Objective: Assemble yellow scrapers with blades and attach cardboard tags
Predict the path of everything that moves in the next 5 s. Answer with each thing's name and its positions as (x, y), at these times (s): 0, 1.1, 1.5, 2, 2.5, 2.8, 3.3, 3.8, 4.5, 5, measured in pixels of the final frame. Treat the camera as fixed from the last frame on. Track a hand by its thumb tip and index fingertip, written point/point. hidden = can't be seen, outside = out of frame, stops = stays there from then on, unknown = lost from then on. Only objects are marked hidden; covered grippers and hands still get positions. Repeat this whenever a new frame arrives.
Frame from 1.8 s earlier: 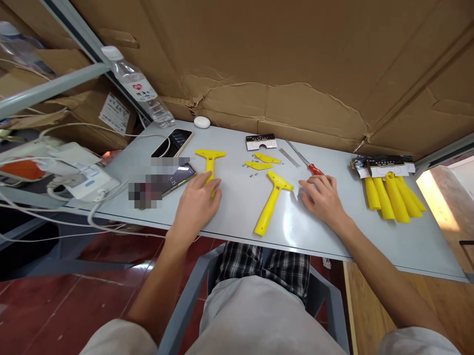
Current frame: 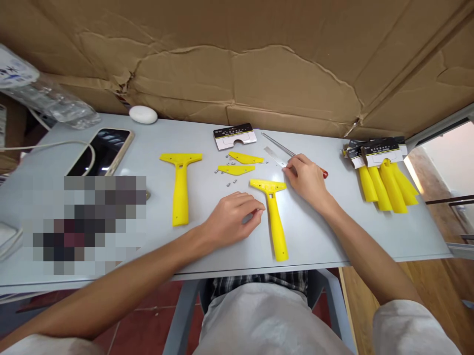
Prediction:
metal scraper blade: (276, 158) (267, 184) (265, 177) (268, 182) (263, 189) (260, 180) (264, 181) (268, 180) (264, 188) (265, 188)
left hand: (259, 209)/(262, 214) (254, 185)/(249, 188) (246, 180)/(239, 186) (268, 211)/(263, 214) (251, 184)/(251, 184) (244, 177)/(240, 183) (249, 184)/(246, 188) (249, 189)/(254, 173) (252, 193)/(256, 192) (252, 193)/(255, 190)
right hand: (288, 169)/(287, 169) (283, 192)/(286, 178) (283, 185)/(288, 182) (265, 202)/(264, 185) (273, 198)/(261, 190) (273, 192)/(280, 179) (278, 185)/(283, 175) (281, 183)/(285, 177) (280, 189)/(273, 192) (279, 197)/(275, 194)

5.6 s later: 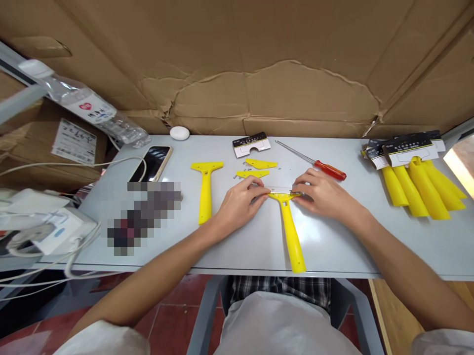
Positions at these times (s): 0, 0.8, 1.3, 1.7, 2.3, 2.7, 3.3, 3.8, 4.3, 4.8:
yellow clamp plate: (261, 164) (261, 164) (261, 164) (262, 164) (260, 143) (275, 163) (285, 180) (283, 182) (283, 187) (283, 191)
left hand: (265, 195)/(271, 193) (260, 193)/(268, 192) (228, 172)/(237, 170) (248, 166)/(256, 164) (255, 145)/(263, 133) (270, 163)/(267, 147) (281, 183)/(274, 173) (269, 182)/(269, 179) (267, 186)/(269, 183) (268, 189)/(269, 185)
right hand: (294, 197)/(292, 195) (302, 186)/(298, 179) (310, 176)/(301, 176) (308, 177)/(301, 177) (306, 179)/(299, 180) (298, 184)/(292, 171) (300, 177)/(297, 174) (295, 188)/(295, 177) (298, 189)/(298, 188) (299, 191)/(298, 190)

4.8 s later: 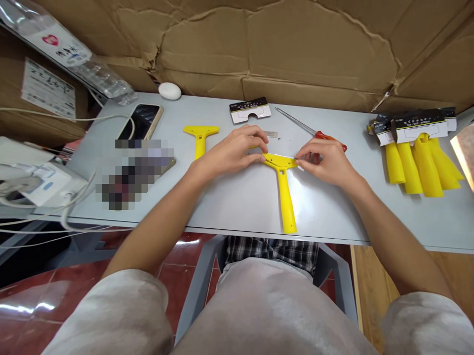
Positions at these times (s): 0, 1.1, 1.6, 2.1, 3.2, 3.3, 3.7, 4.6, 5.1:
left hand: (266, 158)/(267, 155) (268, 164)/(269, 160) (256, 177)/(261, 158) (254, 189)/(252, 169) (253, 188)/(253, 168) (253, 188)/(252, 168) (253, 189)/(251, 168) stops
right hand: (297, 162)/(296, 161) (291, 173)/(283, 168) (308, 167)/(301, 151) (300, 196)/(311, 166) (300, 196)/(310, 166) (301, 196)/(310, 167) (310, 186)/(309, 172) (292, 142)/(286, 142) (290, 142)/(286, 145)

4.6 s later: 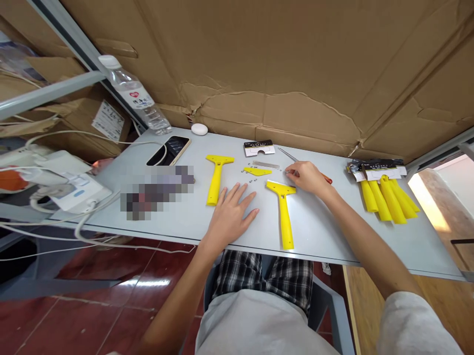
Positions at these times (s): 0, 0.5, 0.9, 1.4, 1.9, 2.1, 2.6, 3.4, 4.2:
small metal screw: (284, 172) (284, 172) (280, 183) hidden hidden hidden hidden hidden hidden
left hand: (255, 209)/(255, 194) (254, 209)/(255, 195) (256, 197)/(261, 193) (264, 186)/(267, 183) (262, 190)/(262, 191) stops
right hand: (290, 174)/(285, 174) (288, 173)/(285, 175) (282, 186)/(277, 188) (292, 187)/(280, 189) (291, 188)/(277, 190) (290, 190)/(275, 190) (288, 190)/(273, 190) stops

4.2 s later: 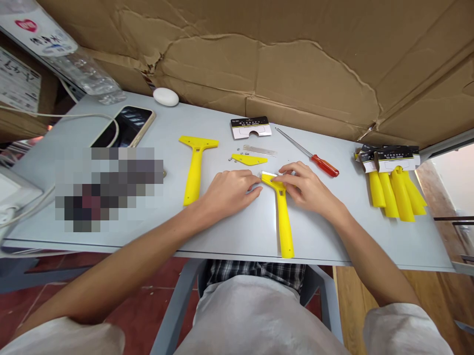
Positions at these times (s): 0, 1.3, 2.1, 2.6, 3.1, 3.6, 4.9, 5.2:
yellow scraper handle: (283, 216) (283, 216) (283, 216) (285, 216) (275, 214) (269, 204) (266, 199) (264, 199)
metal scraper blade: (273, 175) (273, 175) (273, 175) (279, 176) (283, 176) (288, 179) (285, 178) (283, 178)
left hand: (258, 187)/(259, 185) (243, 152)/(244, 153) (277, 160)/(279, 159) (296, 220)/(289, 213) (278, 217)/(275, 216) (274, 214)/(268, 208) (273, 196)/(272, 179) (271, 198)/(272, 179)
right hand: (287, 183)/(270, 182) (308, 170)/(294, 167) (308, 169)/(294, 167) (295, 168)/(286, 168) (299, 167)/(289, 162) (294, 169)/(287, 166) (295, 170)/(287, 171) (296, 170)/(289, 171)

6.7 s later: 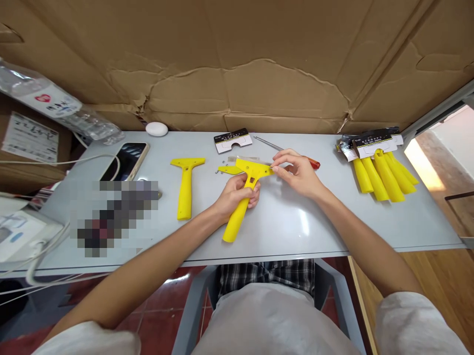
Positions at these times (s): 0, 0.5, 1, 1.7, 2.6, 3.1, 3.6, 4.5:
metal scraper blade: (255, 161) (254, 162) (255, 163) (255, 163) (247, 158) stops
red-handled screwdriver: (285, 151) (285, 151) (285, 151) (285, 151) (291, 154) (330, 121) (325, 137) (320, 140)
small metal screw: (272, 168) (268, 172) (268, 173) (267, 173) (261, 164) stops
left hand: (260, 194)/(254, 187) (261, 195)/(255, 189) (261, 196)/(257, 190) (261, 196)/(257, 190) (252, 188)/(245, 180) stops
right hand: (270, 168)/(270, 169) (268, 174)/(269, 174) (268, 174)/(268, 175) (268, 174)/(269, 175) (305, 163)/(300, 152) (353, 121)/(370, 110) (349, 129)/(365, 115) (342, 130)/(357, 118)

